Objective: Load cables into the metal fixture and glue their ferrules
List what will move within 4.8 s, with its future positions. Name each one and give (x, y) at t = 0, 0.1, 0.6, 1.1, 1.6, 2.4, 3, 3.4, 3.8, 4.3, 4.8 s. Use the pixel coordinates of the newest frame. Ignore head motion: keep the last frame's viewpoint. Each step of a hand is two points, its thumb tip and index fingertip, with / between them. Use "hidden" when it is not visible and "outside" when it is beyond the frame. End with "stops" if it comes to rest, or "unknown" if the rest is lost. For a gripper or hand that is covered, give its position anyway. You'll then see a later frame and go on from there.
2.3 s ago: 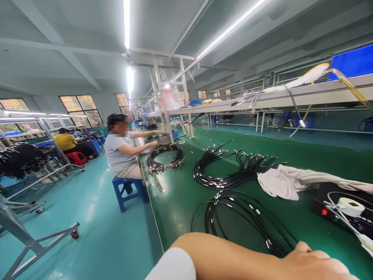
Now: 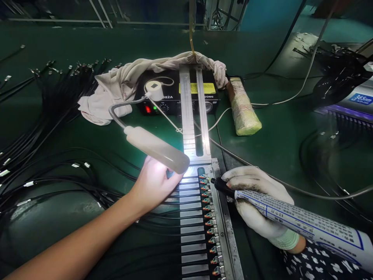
glue dispenser pen with blue-and-white label: (291, 219) (292, 219) (293, 217) (291, 213) (294, 215) (300, 221) (296, 221) (300, 224) (298, 224) (296, 218) (320, 249)
right hand: (233, 197)/(229, 188) (234, 197)/(229, 189) (235, 197)/(231, 188) (234, 194)/(229, 184) (235, 196)/(230, 187) (239, 198)/(236, 186) (237, 201)/(231, 191) (239, 202)/(233, 195) (239, 201)/(234, 195) (238, 198)/(232, 190) (250, 217)/(244, 205)

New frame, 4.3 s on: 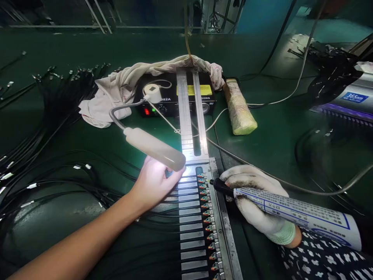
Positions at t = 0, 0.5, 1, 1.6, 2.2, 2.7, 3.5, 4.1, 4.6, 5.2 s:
glue dispenser pen with blue-and-white label: (287, 212) (308, 238) (292, 229) (292, 228) (297, 231) (293, 226) (298, 230) (305, 245) (304, 244) (302, 244)
right hand: (234, 195)/(227, 187) (245, 212)/(239, 200) (236, 207)/(229, 197) (236, 207)/(230, 198) (238, 210)/(231, 201) (236, 206)/(230, 196) (240, 211)/(234, 200) (238, 217)/(232, 207) (238, 218)/(233, 206) (241, 222)/(234, 210)

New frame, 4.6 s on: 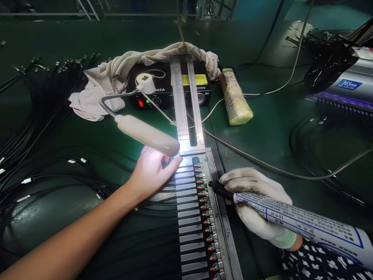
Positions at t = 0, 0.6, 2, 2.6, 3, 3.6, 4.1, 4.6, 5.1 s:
glue dispenser pen with blue-and-white label: (293, 219) (291, 220) (285, 213) (285, 215) (288, 216) (291, 240) (288, 237) (289, 237) (288, 233)
right hand: (233, 201)/(227, 191) (235, 205)/(228, 194) (232, 202)/(227, 189) (234, 203)/(227, 191) (233, 202)/(228, 189) (234, 223)/(227, 203) (236, 221)/(228, 202) (238, 218)/(229, 206) (236, 217)/(228, 200)

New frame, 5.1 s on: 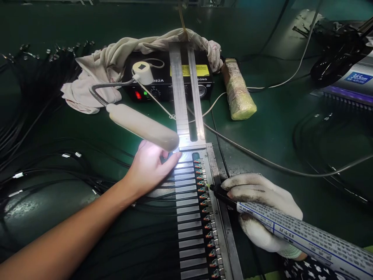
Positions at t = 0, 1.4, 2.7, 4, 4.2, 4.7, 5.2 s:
glue dispenser pen with blue-and-white label: (294, 233) (306, 256) (303, 251) (310, 272) (310, 265) stops
right hand: (237, 215)/(230, 198) (239, 233)/(233, 212) (243, 228)/(235, 212) (250, 246)/(241, 224) (244, 234)/(236, 218) (246, 240)/(237, 221) (249, 239)/(238, 222)

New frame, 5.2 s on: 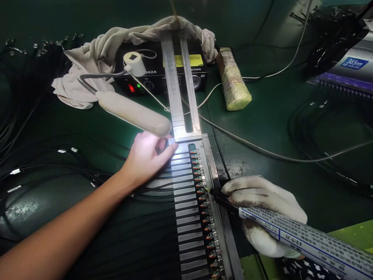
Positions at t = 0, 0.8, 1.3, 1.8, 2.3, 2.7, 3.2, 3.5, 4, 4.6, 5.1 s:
glue dispenser pen with blue-and-white label: (296, 236) (294, 229) (296, 233) (302, 237) (305, 250) (303, 247) (312, 258) (314, 256) (311, 251) (307, 247) (310, 253)
left hand: (175, 146)/(171, 145) (176, 146)/(171, 144) (177, 146)/(171, 144) (176, 146)/(171, 144) (177, 146)/(171, 144) (176, 146)/(172, 142) (186, 223)/(188, 190) (205, 270)/(196, 211) (199, 253)/(199, 210) (205, 264)/(198, 209) (206, 262)/(198, 209)
right hand: (242, 219)/(231, 203) (239, 212)/(229, 199) (242, 217)/(232, 201) (241, 218)/(233, 203) (242, 227)/(234, 211) (241, 225)/(232, 210) (243, 231)/(235, 216) (242, 231)/(234, 214) (243, 231)/(235, 212) (241, 226)/(233, 207) (244, 230)/(235, 213)

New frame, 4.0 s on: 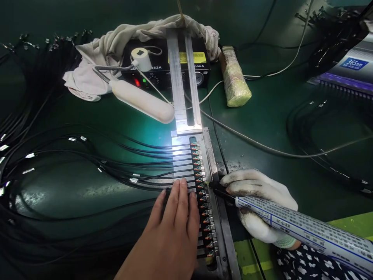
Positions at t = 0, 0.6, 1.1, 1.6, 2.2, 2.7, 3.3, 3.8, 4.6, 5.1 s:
glue dispenser pen with blue-and-white label: (293, 224) (290, 220) (293, 225) (301, 249) (294, 238) (296, 241) (293, 236) (293, 235) (303, 245) (301, 257)
left hand: (196, 235)/(197, 197) (201, 246)/(196, 197) (202, 244)/(196, 197) (200, 252)/(200, 212) (202, 249)/(201, 211) (201, 249)/(201, 211) (202, 249)/(201, 212) (202, 248)/(201, 211) (201, 249)/(201, 211) (205, 265)/(204, 222)
right hand: (236, 211)/(229, 194) (234, 207)/(228, 190) (237, 210)/(229, 195) (247, 233)/(237, 210) (238, 222)/(231, 202) (241, 223)/(232, 206) (238, 223)/(231, 202) (239, 217)/(231, 200) (246, 231)/(237, 207) (243, 240)/(233, 213)

